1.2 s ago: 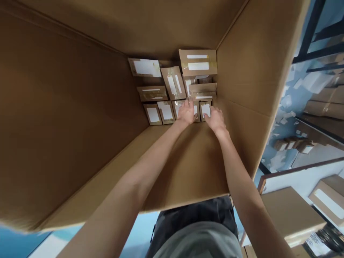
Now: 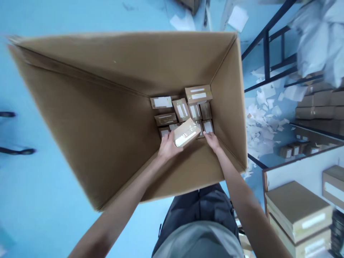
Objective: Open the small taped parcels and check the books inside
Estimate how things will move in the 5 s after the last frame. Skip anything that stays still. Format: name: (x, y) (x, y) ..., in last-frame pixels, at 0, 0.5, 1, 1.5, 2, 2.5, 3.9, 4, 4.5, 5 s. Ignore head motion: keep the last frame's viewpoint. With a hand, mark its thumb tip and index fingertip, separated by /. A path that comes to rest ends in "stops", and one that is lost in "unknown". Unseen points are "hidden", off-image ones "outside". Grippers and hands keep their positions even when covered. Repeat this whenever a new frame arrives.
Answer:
small taped cardboard parcel: (186, 133) (240, 238) outside outside outside outside hidden hidden hidden hidden
taped parcel with wide and narrow labels: (198, 94) (198, 94) (198, 94) (198, 94) (198, 94) (198, 94) (198, 94) (198, 94) (197, 99) (186, 134)
left hand: (181, 148)/(174, 131) (195, 218)/(222, 212) outside outside (310, 252)/(304, 254) (287, 208)/(294, 201) (194, 109)/(189, 94) (198, 104)/(191, 89) (202, 106)/(192, 93) (179, 148)/(175, 128)
right hand: (204, 132)/(207, 132) (243, 201)/(237, 181) outside outside outside/(291, 254) outside/(301, 241) (202, 125)/(201, 125) (198, 128)/(197, 129) (197, 131)/(196, 132) unknown

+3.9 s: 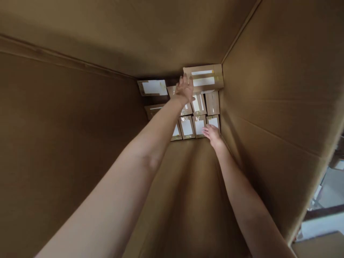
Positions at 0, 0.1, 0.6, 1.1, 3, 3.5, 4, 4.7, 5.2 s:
taped parcel with wide and narrow labels: (203, 77) (204, 78) (203, 86) (179, 145) outside outside outside outside outside
left hand: (197, 101)/(191, 77) (204, 94)/(195, 70) (209, 98)/(197, 77) (169, 163)/(164, 133) (340, 254)/(320, 229) outside outside outside outside
right hand: (206, 124)/(205, 124) (201, 129)/(200, 129) (199, 132)/(198, 133) unknown

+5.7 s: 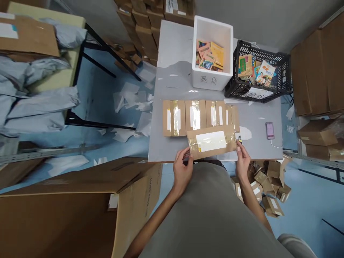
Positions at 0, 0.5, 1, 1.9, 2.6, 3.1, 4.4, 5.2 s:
small taped cardboard parcel: (231, 117) (231, 117) (234, 117) hidden (234, 104) stops
taped parcel with wide and narrow labels: (174, 118) (174, 118) (175, 117) hidden (178, 96) stops
taped parcel with one white label: (196, 115) (196, 115) (197, 116) hidden (199, 98) stops
taped parcel with two narrow labels: (216, 114) (216, 114) (218, 116) hidden (218, 99) stops
long taped parcel with white labels: (212, 141) (205, 151) (203, 150) (203, 150) (206, 150) (205, 147) (212, 145) (214, 150)
left hand: (190, 154)/(191, 147) (188, 157)/(187, 153) (174, 128)/(167, 123) unknown
right hand: (238, 148)/(235, 142) (224, 153)/(222, 153) (229, 126)/(232, 124) unknown

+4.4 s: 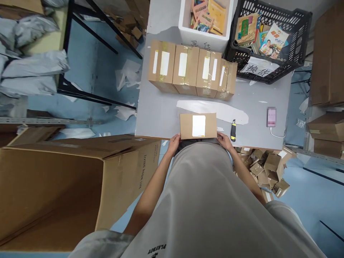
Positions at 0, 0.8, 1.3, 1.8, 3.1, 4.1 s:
left hand: (180, 131)/(184, 135) (182, 129)/(180, 127) (183, 139)/(180, 130) (185, 133)/(185, 129) (187, 137)/(185, 131) (182, 133)/(178, 129)
right hand: (216, 138)/(214, 133) (216, 125)/(214, 130) (218, 137)/(216, 129) (214, 132)/(213, 130) (213, 136)/(211, 130) (211, 132)/(213, 126)

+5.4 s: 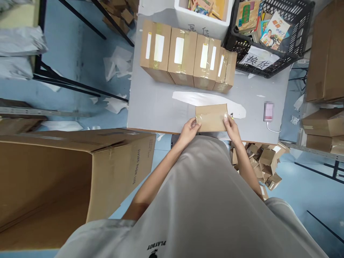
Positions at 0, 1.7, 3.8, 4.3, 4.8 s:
long taped parcel with white labels: (211, 118) (202, 115) (203, 115) (176, 110) (174, 110)
left hand: (202, 123)/(201, 118) (185, 119)/(186, 118) (194, 117)/(193, 110) (164, 113)/(167, 107) (168, 118)/(169, 105)
right hand: (225, 118)/(222, 112) (218, 115)/(216, 110) (215, 112)/(218, 106) (190, 106)/(190, 104) (192, 108)/(191, 111)

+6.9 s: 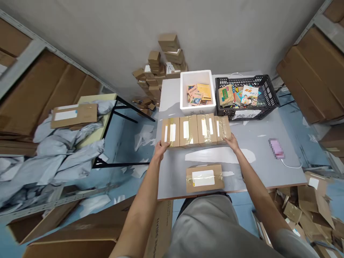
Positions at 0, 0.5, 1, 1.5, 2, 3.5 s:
small taped cardboard parcel: (223, 128) (210, 131) stops
taped parcel with wide and narrow labels: (170, 133) (157, 137) stops
taped parcel with one white label: (189, 130) (176, 134) stops
taped parcel with two narrow labels: (207, 128) (193, 132) stops
black and yellow utility knife: (243, 172) (243, 172) (243, 172) (243, 171) (227, 177) (184, 186)

